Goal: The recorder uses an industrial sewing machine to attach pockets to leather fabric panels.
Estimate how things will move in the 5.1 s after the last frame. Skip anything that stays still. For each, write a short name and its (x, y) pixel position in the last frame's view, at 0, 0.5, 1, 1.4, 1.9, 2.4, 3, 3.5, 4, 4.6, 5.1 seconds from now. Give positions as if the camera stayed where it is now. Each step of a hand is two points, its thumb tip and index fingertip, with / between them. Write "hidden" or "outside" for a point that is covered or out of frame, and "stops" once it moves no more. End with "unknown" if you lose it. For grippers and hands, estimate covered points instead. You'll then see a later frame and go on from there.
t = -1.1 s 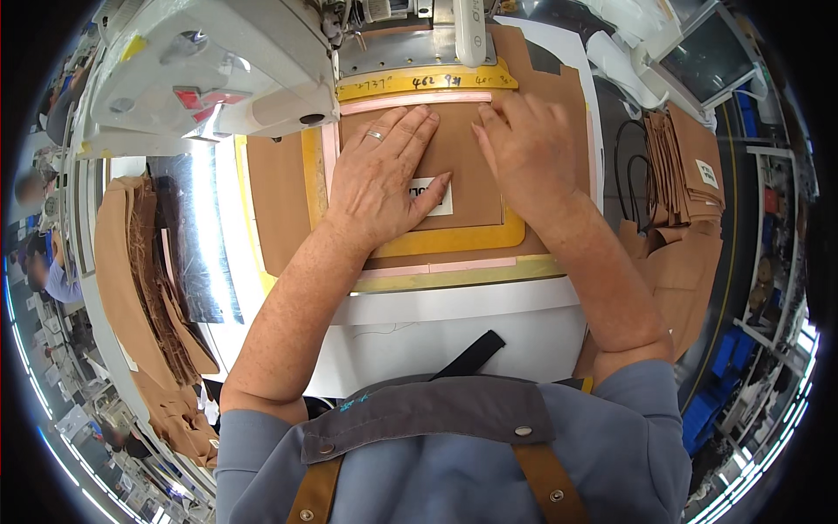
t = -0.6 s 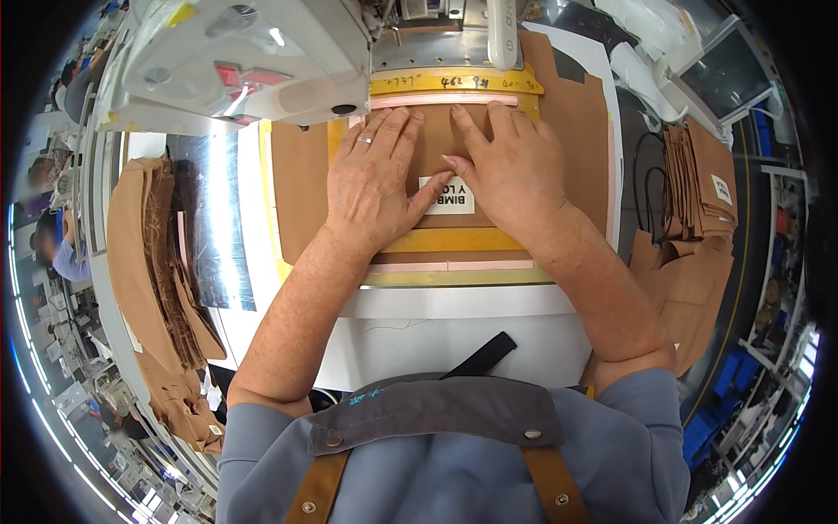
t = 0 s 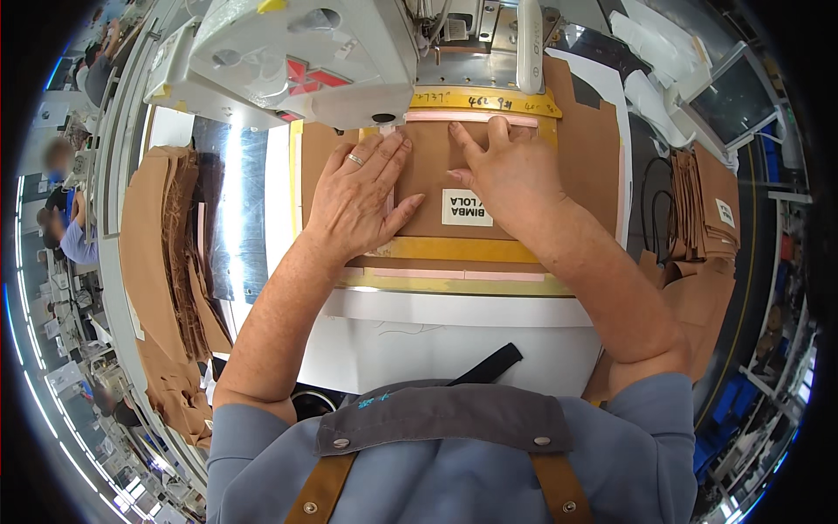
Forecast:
brown panel with labeled pocket in yellow template: (461, 181) (461, 180) (447, 180) (429, 178) (404, 177) (380, 178) (351, 180) (341, 181) stops
left hand: (413, 193)/(402, 142) (407, 193)/(398, 146) (391, 190)/(382, 146) (375, 188)/(361, 146) (353, 184)/(338, 151) (333, 183)/(318, 151) (330, 179)/(313, 136) (349, 177)/(333, 130) (388, 175)/(402, 134) (394, 167)/(403, 132) (399, 168)/(406, 132)
right hand: (456, 175)/(460, 129) (462, 175)/(460, 128) (445, 175)/(446, 126) (441, 174)/(442, 128) (450, 179)/(456, 135) (436, 179)/(447, 136) (412, 179)/(416, 138) (400, 180)/(407, 139) (422, 201)/(411, 166) (425, 235)/(411, 228) (414, 241)/(412, 231)

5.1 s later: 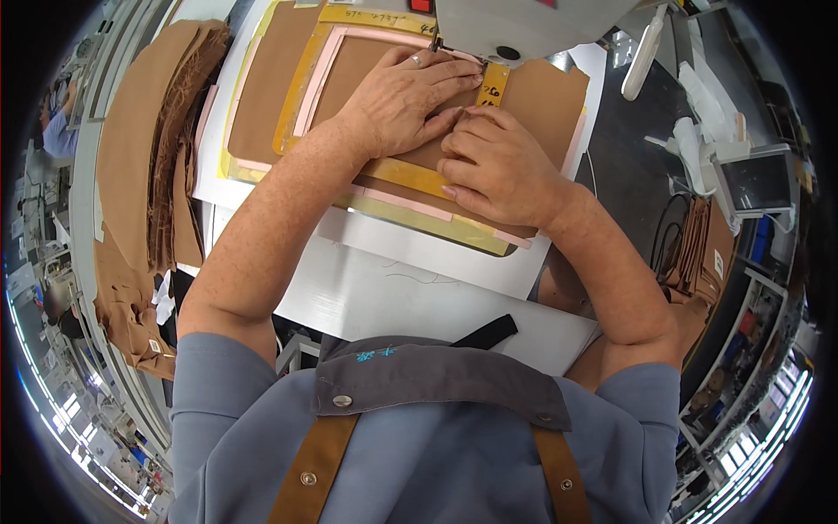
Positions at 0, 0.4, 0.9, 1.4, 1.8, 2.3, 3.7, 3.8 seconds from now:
brown panel with labeled pocket in yellow template: (392, 102) (388, 105) (391, 105) (390, 106) (392, 106) (396, 83) (421, 20) (421, 20)
right hand: (451, 186)/(454, 175) (443, 204)/(452, 179) (444, 207)/(446, 174) unknown

